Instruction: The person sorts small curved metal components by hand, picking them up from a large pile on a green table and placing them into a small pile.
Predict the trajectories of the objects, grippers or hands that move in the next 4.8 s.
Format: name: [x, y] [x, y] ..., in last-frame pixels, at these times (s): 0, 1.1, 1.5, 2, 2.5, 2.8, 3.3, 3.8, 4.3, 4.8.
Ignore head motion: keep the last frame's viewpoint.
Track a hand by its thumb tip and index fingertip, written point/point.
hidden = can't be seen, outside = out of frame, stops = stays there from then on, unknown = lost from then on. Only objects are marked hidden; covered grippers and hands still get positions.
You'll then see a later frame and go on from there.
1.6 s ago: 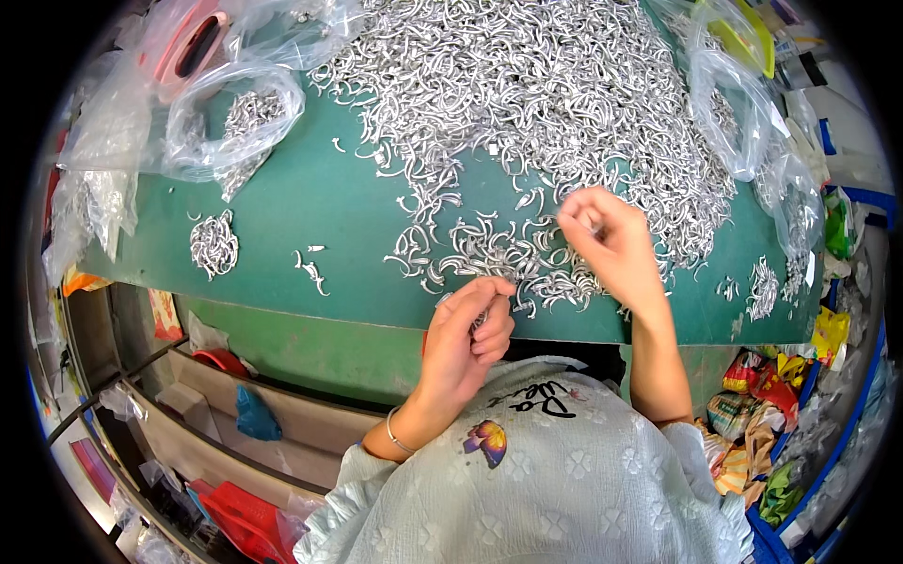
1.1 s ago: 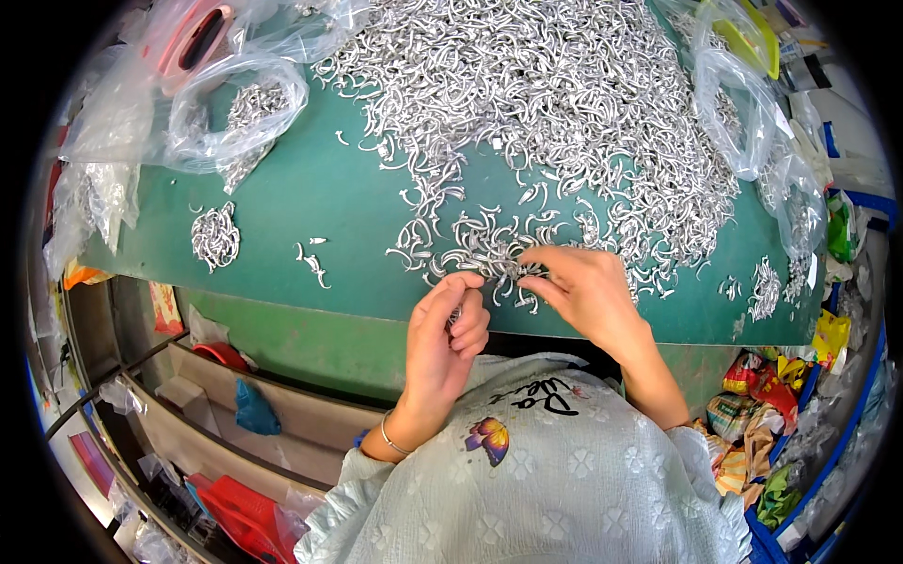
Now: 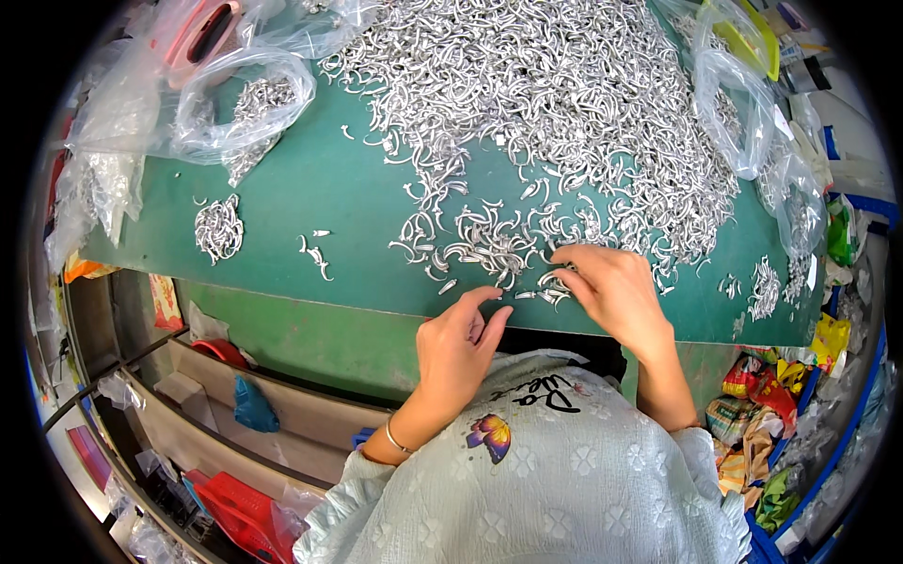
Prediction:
bunch of curved metal pieces: [468, 331] [492, 309] [503, 297] [481, 304] [480, 317] [485, 324] [518, 338] [525, 305] [533, 266] [553, 315]
few curved metal pieces: hidden hidden hidden hidden [570, 267] [649, 268] [608, 285] [680, 300] [664, 299] [646, 298]
left hand: [501, 312]/[495, 294] [531, 282]/[517, 276] [491, 268]/[506, 292] [477, 261]/[507, 269] [479, 278]/[505, 285] [487, 280]/[511, 288] [553, 314]/[558, 304] [557, 277]/[553, 270] [540, 240]/[543, 253] [584, 292]/[597, 279]
right hand: [562, 278]/[566, 268] [593, 283]/[596, 270] [585, 291]/[588, 277] [547, 278]/[561, 273] [558, 267]/[565, 266] [664, 243]/[656, 261] [590, 280]/[593, 271] [659, 279]/[650, 280] [625, 259]/[631, 250] [615, 285]/[612, 282]

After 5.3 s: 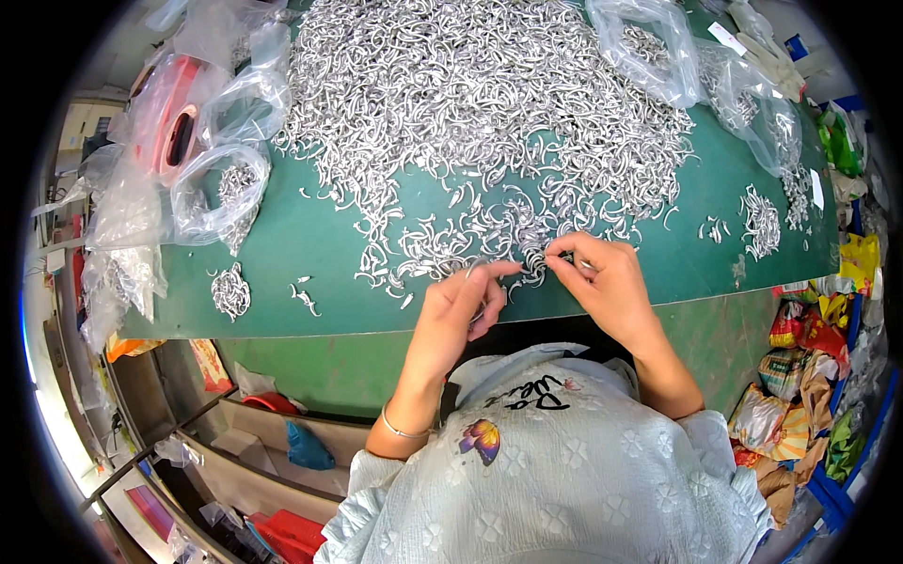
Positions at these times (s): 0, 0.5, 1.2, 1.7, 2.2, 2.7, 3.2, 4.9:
bunch of curved metal pieces: hidden hidden [500, 342] [481, 336] [485, 322] [462, 334] [451, 339] hidden
few curved metal pieces: [584, 264] [558, 302] [564, 292] hidden hidden hidden [558, 245] [515, 254]
left hand: [480, 268]/[511, 272] [532, 346]/[535, 362] [498, 291]/[517, 342] [486, 290]/[512, 293] [475, 281]/[503, 275] [459, 291]/[477, 314] [448, 298]/[463, 322] unknown
right hand: [554, 260]/[554, 253] [525, 314]/[522, 304] [527, 289]/[529, 284] [509, 241]/[518, 235] [513, 308]/[520, 298] [529, 260]/[532, 253] [581, 213]/[558, 238] [499, 267]/[497, 251]

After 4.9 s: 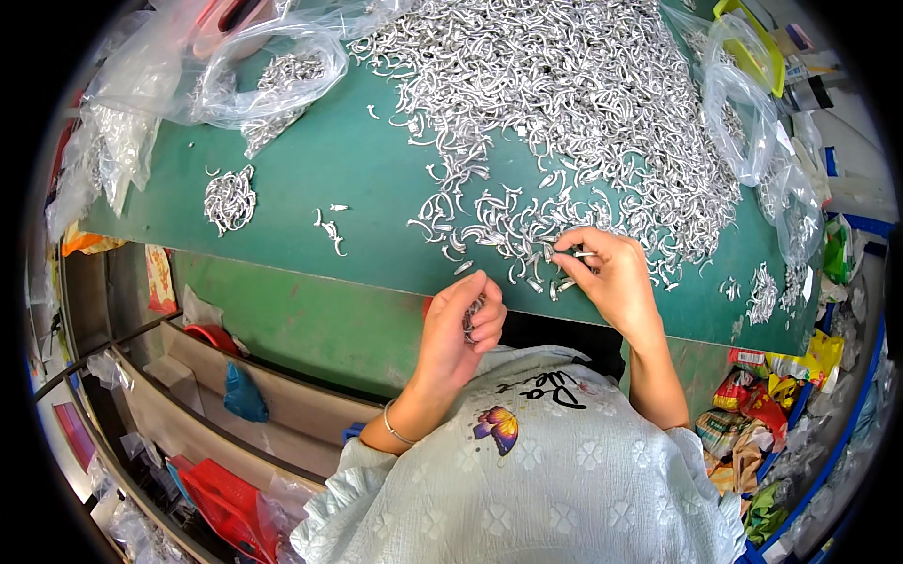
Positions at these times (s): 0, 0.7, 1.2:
few curved metal pieces: [580, 254] [547, 257] [595, 240]
right hand: [560, 261]/[564, 245] [538, 259]/[543, 250] [587, 236]/[595, 240]

